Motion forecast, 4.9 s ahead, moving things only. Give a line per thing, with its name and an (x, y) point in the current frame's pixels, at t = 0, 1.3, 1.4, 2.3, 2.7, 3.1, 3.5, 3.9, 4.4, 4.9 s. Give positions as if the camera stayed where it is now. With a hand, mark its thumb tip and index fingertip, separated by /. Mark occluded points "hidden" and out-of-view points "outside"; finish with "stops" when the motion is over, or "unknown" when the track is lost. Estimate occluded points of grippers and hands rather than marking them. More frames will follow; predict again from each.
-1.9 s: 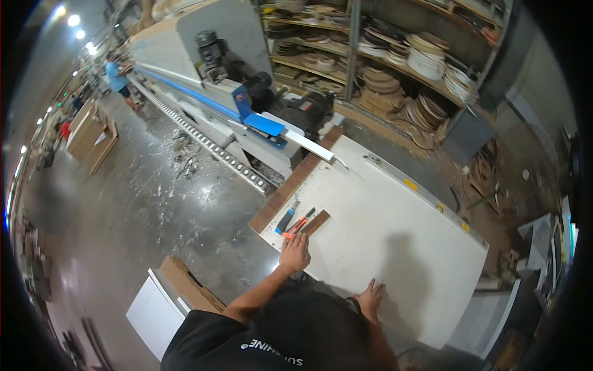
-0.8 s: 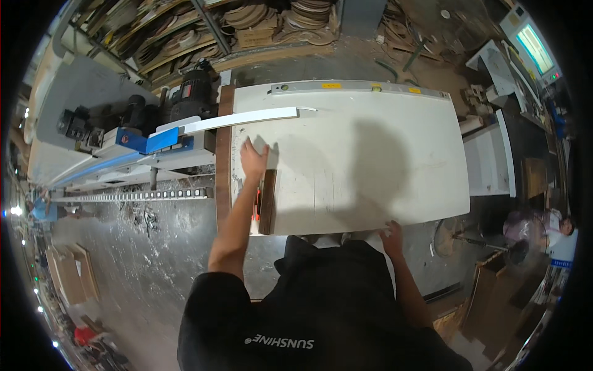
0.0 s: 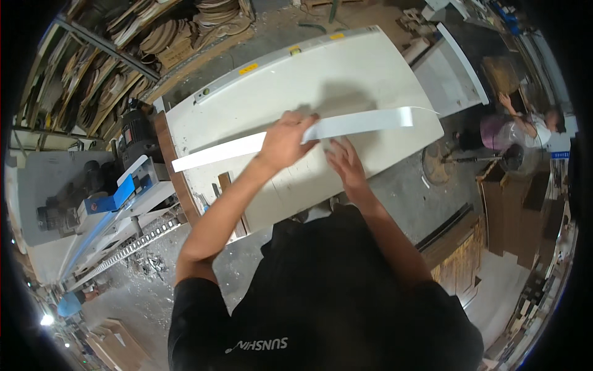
long white board strip: (296, 134) (401, 140) (385, 154) (347, 168) (360, 166) (358, 174) (363, 177) (373, 168) (433, 116) (295, 184)
left hand: (315, 141)/(317, 117) (245, 227)/(239, 225) (231, 235)/(230, 233) (251, 244)/(246, 226) (271, 233)/(259, 227) (275, 235)/(236, 221) (281, 236)/(240, 214) (278, 223)/(254, 201) (232, 213)/(221, 213) (215, 220)/(207, 222)
right hand: (340, 156)/(342, 138) (439, 71)/(429, 74) (445, 70)/(434, 73) (451, 63)/(441, 70) (472, 73)/(455, 74) (486, 92)/(472, 86) (493, 104)/(482, 94) (500, 109)/(490, 98) (523, 89)/(498, 69) (297, 180)/(295, 160)

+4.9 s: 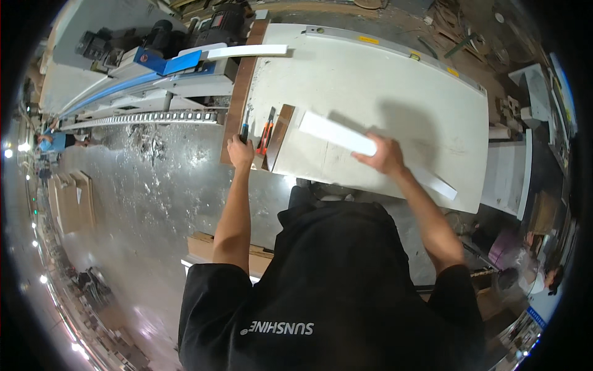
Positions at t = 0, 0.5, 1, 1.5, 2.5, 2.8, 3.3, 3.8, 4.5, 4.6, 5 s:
long white board strip: (382, 153) (376, 182) (380, 185) (380, 186) (380, 186) (380, 184) (376, 188) (387, 139) (459, 161) (442, 166) (392, 189)
blue-handled utility knife: (245, 130) (271, 184) (288, 181) (296, 191) (294, 194) (299, 199) (288, 183) (274, 154) (368, 136) stops
left hand: (248, 140)/(239, 136) (287, 189)/(285, 188) (296, 190)/(293, 188) (293, 203)/(287, 203) (293, 207)/(287, 205) (296, 209)/(291, 207) (293, 189)/(290, 188) (274, 159)/(276, 159) (386, 173)/(380, 144) (370, 168)/(364, 151) (349, 178)/(343, 165)
right hand: (355, 154)/(364, 138) (337, 186)/(334, 169) (342, 188)/(333, 170) (343, 189)/(333, 172) (343, 190)/(334, 173) (344, 191)/(334, 173) (338, 195)/(330, 175) (356, 134)/(359, 108) (519, 173)/(511, 159) (504, 170)/(494, 160) (443, 187)/(436, 186)

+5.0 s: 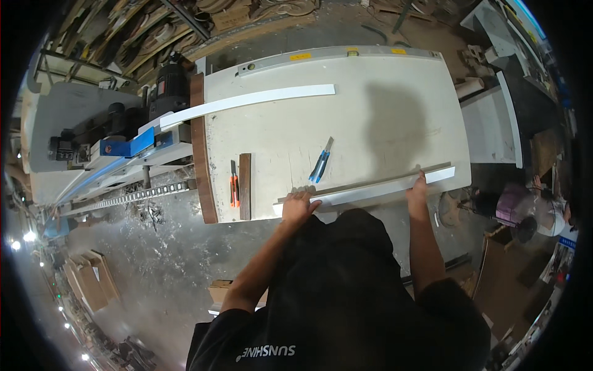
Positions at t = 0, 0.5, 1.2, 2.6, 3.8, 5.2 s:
long white board strip: (369, 192) (357, 189) (361, 183) (360, 189) (360, 189) hidden
long white board strip: (246, 98) (246, 98) (246, 98) (246, 98) (416, 140) (411, 169)
blue-handled utility knife: (321, 163) (321, 163) (320, 178) (277, 224) (336, 175) (346, 188)
left hand: (320, 202)/(311, 192) (317, 176)/(305, 158) (320, 185)/(310, 183) (278, 218)/(277, 219) (329, 185)/(325, 159) (336, 199)/(333, 183)
right hand: (421, 167)/(415, 168) (373, 198)/(383, 178) (370, 189)/(370, 173) (453, 157)/(461, 155) (377, 163)/(374, 149) (393, 174)/(394, 169)

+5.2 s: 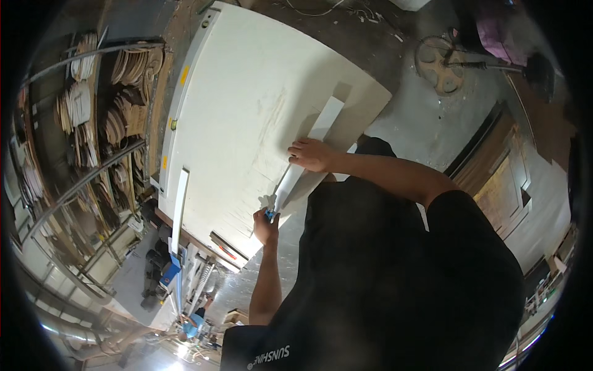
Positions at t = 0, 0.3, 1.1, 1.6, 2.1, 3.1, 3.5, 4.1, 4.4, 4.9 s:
long white board strip: (303, 158) (304, 159) (302, 168) (295, 167) (294, 169) (293, 170) (295, 169) (300, 171) (293, 177) hidden
long white board strip: (179, 211) (179, 211) (179, 211) (179, 211) (179, 211) (179, 211) (179, 211) (200, 154) (252, 157) (313, 167)
blue-handled utility knife: (270, 213) (270, 212) (323, 103) (327, 106) (310, 97) (304, 94) (307, 99) (191, 170) (232, 185) (290, 202)
left hand: (279, 215)/(265, 207) (277, 210)/(265, 206) (328, 109)/(320, 88) (328, 109)/(329, 86) (309, 102)/(306, 94) (310, 98)/(309, 94) (306, 99)/(307, 91) (197, 171)/(185, 165) (239, 186)/(225, 179) (296, 201)/(280, 194)
right hand: (301, 166)/(298, 161) (307, 173)/(297, 162) (290, 172)/(281, 169) (294, 166)/(294, 164) (294, 167)/(295, 164) (293, 166)/(295, 165) (296, 167)/(296, 165) (309, 171)/(295, 160) (306, 178)/(286, 164) (327, 153)/(309, 142)

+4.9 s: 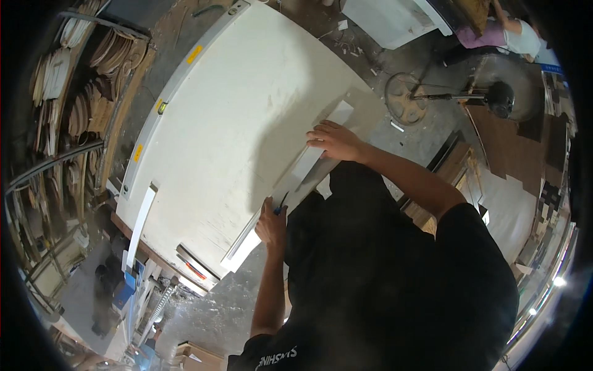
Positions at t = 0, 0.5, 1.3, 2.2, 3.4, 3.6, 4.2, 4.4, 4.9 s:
long white board strip: (293, 180) (325, 155) (329, 151) (324, 153) (309, 163) (308, 163) (308, 163) hidden hidden
long white board strip: (140, 224) (140, 224) (140, 224) (140, 224) (140, 224) (178, 136) (250, 136) (306, 163) (323, 156)
blue-handled utility knife: (279, 209) (311, 118) (325, 96) (309, 87) (258, 79) (170, 133) (222, 179) (258, 209) (267, 178)
left hand: (286, 208)/(269, 200) (320, 126)/(310, 110) (323, 98)/(324, 93) (317, 98)/(323, 98) (268, 83)/(255, 72) (188, 137)/(168, 122) (232, 178)/(221, 166) (266, 206)/(254, 194) (283, 178)/(269, 169)
right hand: (323, 158)/(309, 145) (314, 164)/(300, 147) (304, 162)/(305, 153) (306, 156)/(308, 150) (314, 162)/(308, 149) (315, 147)/(311, 122) (306, 137)/(292, 108) (308, 158)/(294, 132) (324, 162)/(311, 138)

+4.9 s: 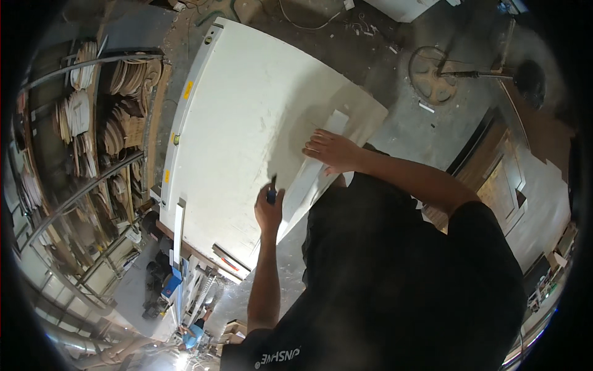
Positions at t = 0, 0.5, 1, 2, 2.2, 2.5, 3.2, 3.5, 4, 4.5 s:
long white board strip: (298, 188) (311, 176) (317, 174) (317, 171) (317, 172) (314, 173) (308, 181) (306, 181) (286, 196) (278, 213)
blue-handled utility knife: (271, 193) (328, 114) (311, 106) (298, 100) (299, 100) (300, 98) (289, 111) (267, 192) (272, 237) (261, 262)
left hand: (286, 191)/(273, 184) (337, 121)/(329, 108) (317, 111)/(314, 103) (311, 111)/(313, 109) (314, 112)/(316, 110) (314, 109)/(316, 109) (310, 112)/(308, 108) (282, 187)/(266, 184) (276, 238)/(262, 231) (263, 252)/(266, 258)
right hand: (324, 174)/(308, 152) (312, 167)/(304, 151) (308, 162)/(309, 157) (309, 165)/(308, 157) (311, 167)/(310, 157) (314, 169)/(309, 157) (318, 171)/(308, 154) (313, 153)/(311, 148) (335, 136)/(324, 132) (338, 124)/(343, 100)

